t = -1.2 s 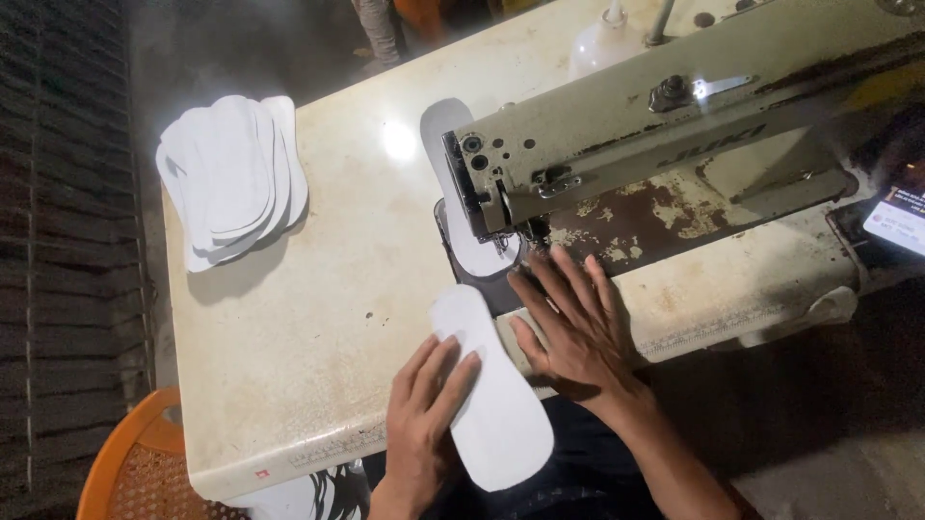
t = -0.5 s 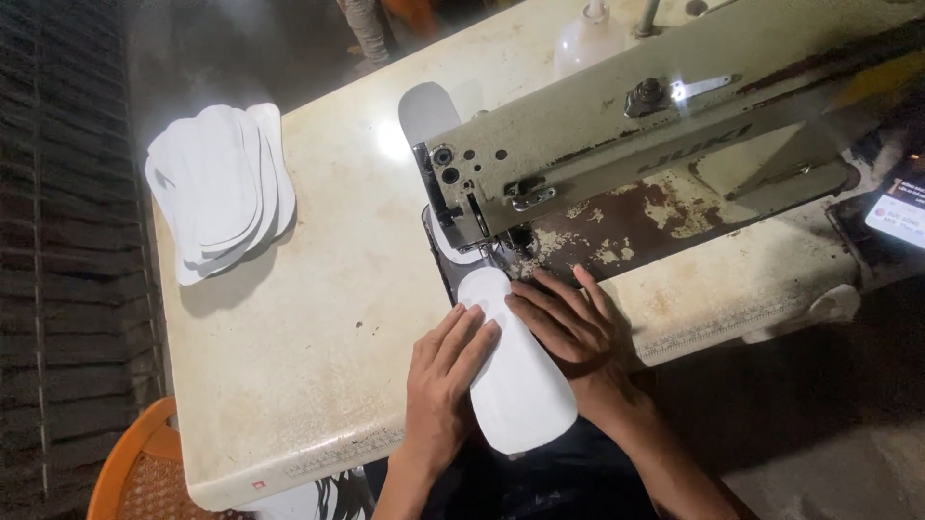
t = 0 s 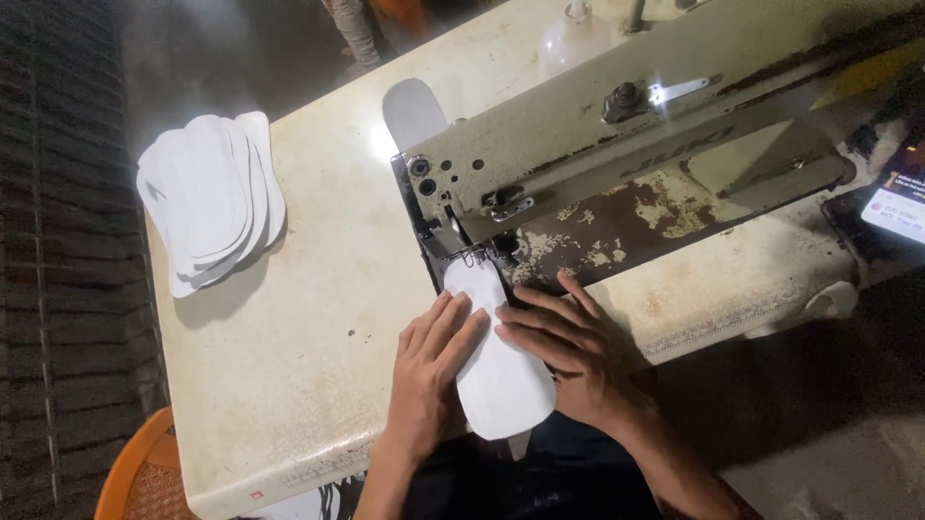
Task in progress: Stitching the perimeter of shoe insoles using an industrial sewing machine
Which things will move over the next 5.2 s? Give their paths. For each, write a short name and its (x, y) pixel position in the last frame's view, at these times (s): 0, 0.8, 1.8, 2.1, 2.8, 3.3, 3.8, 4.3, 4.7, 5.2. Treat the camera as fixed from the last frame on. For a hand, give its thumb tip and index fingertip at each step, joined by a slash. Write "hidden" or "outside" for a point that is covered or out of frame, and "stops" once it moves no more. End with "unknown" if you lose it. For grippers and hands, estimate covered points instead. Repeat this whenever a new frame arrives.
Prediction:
white shoe insole: (496, 347) (484, 326) (467, 299) (462, 295) (461, 287) (460, 274) (455, 259) (448, 242) (445, 232) (439, 219)
white shoe insole: (426, 165) (367, 174) (198, 183) stops
left hand: (471, 355)/(479, 312) (410, 263)/(393, 233) (268, 288)/(217, 260) (483, 370)/(462, 305) (490, 366)/(458, 297) (472, 343)/(450, 283) (459, 320)/(450, 264) (444, 287)/(451, 230) (445, 274)/(458, 223) (444, 264)/(457, 214)
right hand: (510, 359)/(499, 326) (497, 376)/(492, 311) (521, 363)/(482, 316) (506, 368)/(478, 307) (500, 376)/(487, 304) (495, 358)/(493, 299) (494, 347)/(499, 323) (487, 346)/(488, 311) (477, 344)/(485, 299) (465, 343)/(483, 288)

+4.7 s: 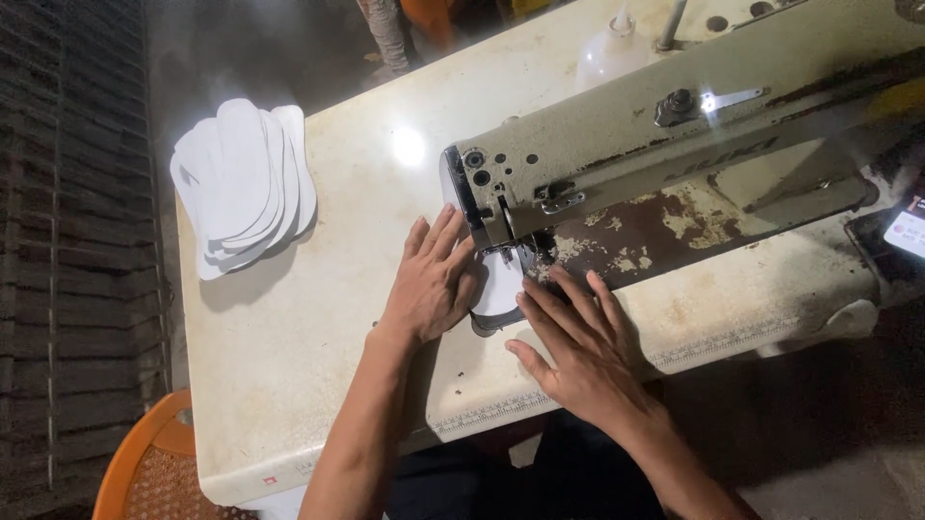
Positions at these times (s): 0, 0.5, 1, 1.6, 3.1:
white shoe insole: (478, 231) (473, 218) (459, 216) (436, 232) (482, 321)
left hand: (471, 273)/(488, 223) (472, 263)/(488, 215) (474, 257)/(476, 217) (472, 272)/(461, 231) (514, 406)/(488, 359)
right hand: (506, 341)/(517, 297) (494, 339)/(514, 287) (493, 340)/(510, 286) (493, 329)/(513, 278) (518, 321)/(524, 279)

